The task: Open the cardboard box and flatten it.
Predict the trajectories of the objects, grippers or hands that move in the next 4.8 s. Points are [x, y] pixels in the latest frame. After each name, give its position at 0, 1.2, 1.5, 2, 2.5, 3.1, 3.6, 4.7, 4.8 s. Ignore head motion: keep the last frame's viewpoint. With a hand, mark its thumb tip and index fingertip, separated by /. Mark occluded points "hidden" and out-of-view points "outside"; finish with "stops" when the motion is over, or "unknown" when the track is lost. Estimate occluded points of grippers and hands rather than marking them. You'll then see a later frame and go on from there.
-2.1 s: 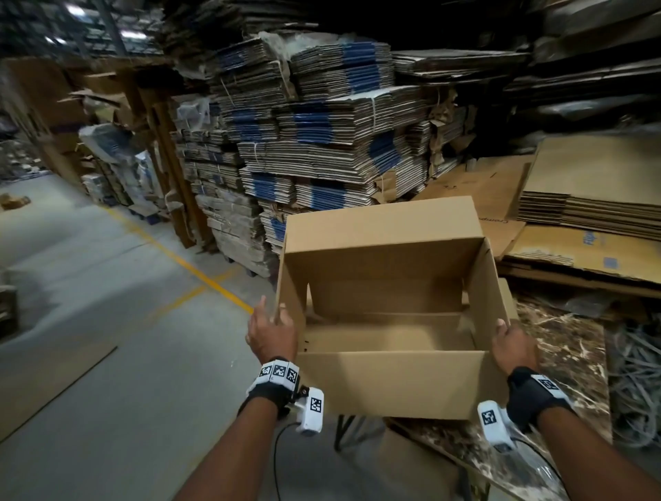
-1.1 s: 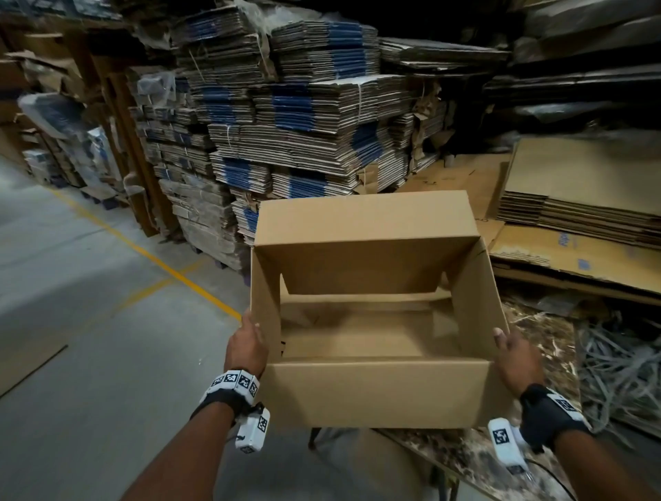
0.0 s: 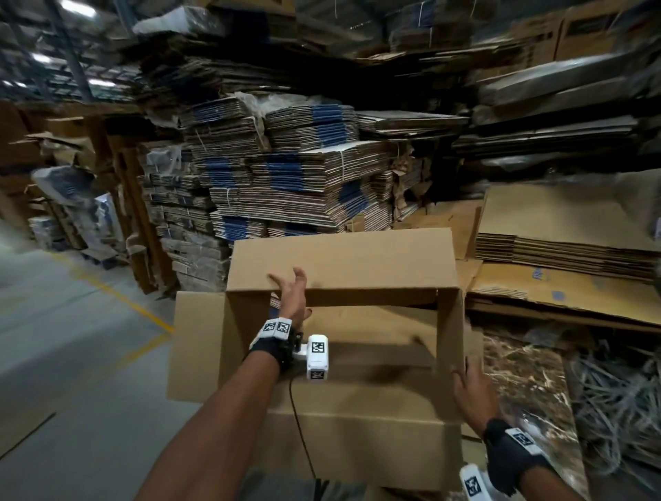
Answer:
plain brown cardboard box: [346, 351] [284, 307] [275, 260] [312, 267] [326, 305] [358, 339] [351, 351] [394, 377] [390, 371]
left hand: [301, 263]/[268, 273] [287, 272]/[274, 281] [258, 270]/[242, 286] [265, 276]/[247, 285] [286, 294]/[265, 310] [297, 363]/[301, 349] [264, 417]/[268, 386] [370, 418]/[357, 399] [363, 400]/[349, 382]
right hand: [455, 373]/[459, 367] [390, 378]/[392, 347] [408, 314]/[407, 337] [388, 328]/[384, 343] [381, 334]/[377, 341] [371, 360]/[361, 362] [371, 357]/[360, 350] [469, 431]/[470, 426] [476, 423]/[471, 424]

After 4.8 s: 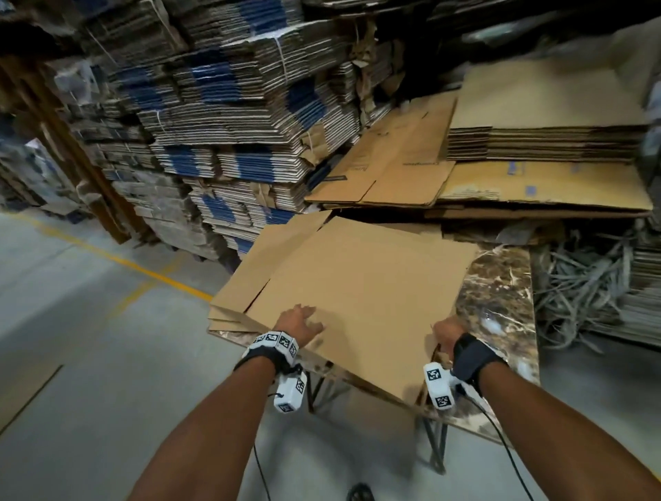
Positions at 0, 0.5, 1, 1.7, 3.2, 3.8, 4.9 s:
plain brown cardboard box: [351, 292] [337, 280] [331, 273] [334, 279] [312, 285] [316, 279] [322, 290]
left hand: [324, 324]/[312, 307] [297, 286]/[285, 271] [302, 280]/[286, 271] [300, 278]/[289, 265] [292, 288]/[268, 282] [309, 323]/[274, 346] [296, 311]/[273, 350]
right hand: [437, 329]/[432, 330] [426, 296]/[437, 298] [420, 281]/[436, 285] [416, 287]/[442, 302] [372, 306]/[394, 323] [390, 307]/[399, 319] [377, 258]/[398, 243]

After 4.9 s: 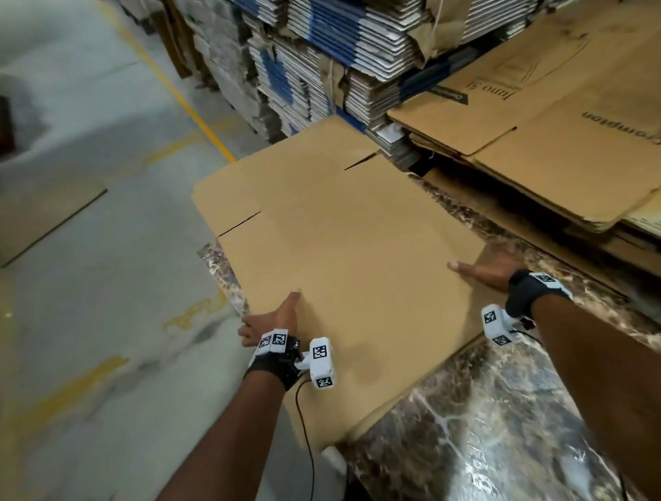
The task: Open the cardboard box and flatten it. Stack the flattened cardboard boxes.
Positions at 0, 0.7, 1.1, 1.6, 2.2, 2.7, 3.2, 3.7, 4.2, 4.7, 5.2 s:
plain brown cardboard box: [346, 274] [332, 300] [322, 320] [319, 311] [315, 340] [393, 353] hidden hidden hidden hidden outside
left hand: [298, 294]/[252, 325] [254, 346]/[249, 380] [225, 347]/[218, 373] [245, 330]/[230, 352] [211, 357]/[189, 403] [127, 389]/[121, 393] [354, 192]/[267, 225] unknown
right hand: [448, 263]/[490, 245] [445, 312]/[475, 344] [429, 304]/[455, 324] [398, 287]/[433, 292] [408, 329]/[441, 332] [651, 404]/[602, 380] unknown

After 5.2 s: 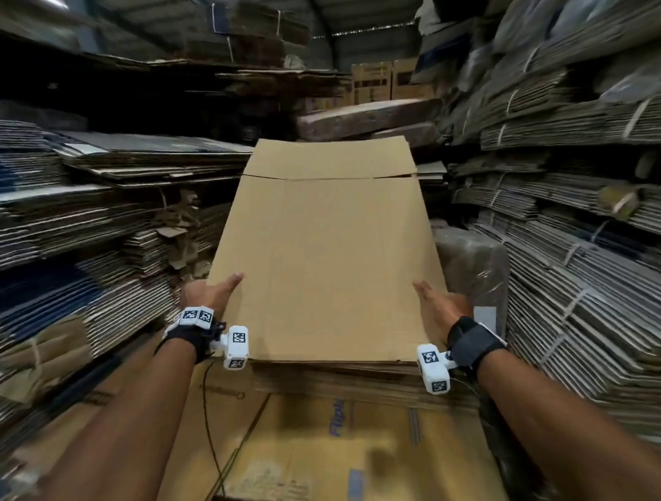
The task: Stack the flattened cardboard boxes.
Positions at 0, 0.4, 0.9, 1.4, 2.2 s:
plain brown cardboard box: [330, 251] [346, 298] [367, 295] [371, 296] [374, 298]
left hand: [244, 271]/[229, 291] [267, 319]/[249, 329] [294, 306]/[278, 314] [295, 347]/[262, 313] [310, 353]/[309, 329]
right hand: [413, 279]/[425, 297] [420, 327]/[430, 334] [446, 329]/[461, 334] [439, 333]/[458, 341] [396, 375]/[399, 337]

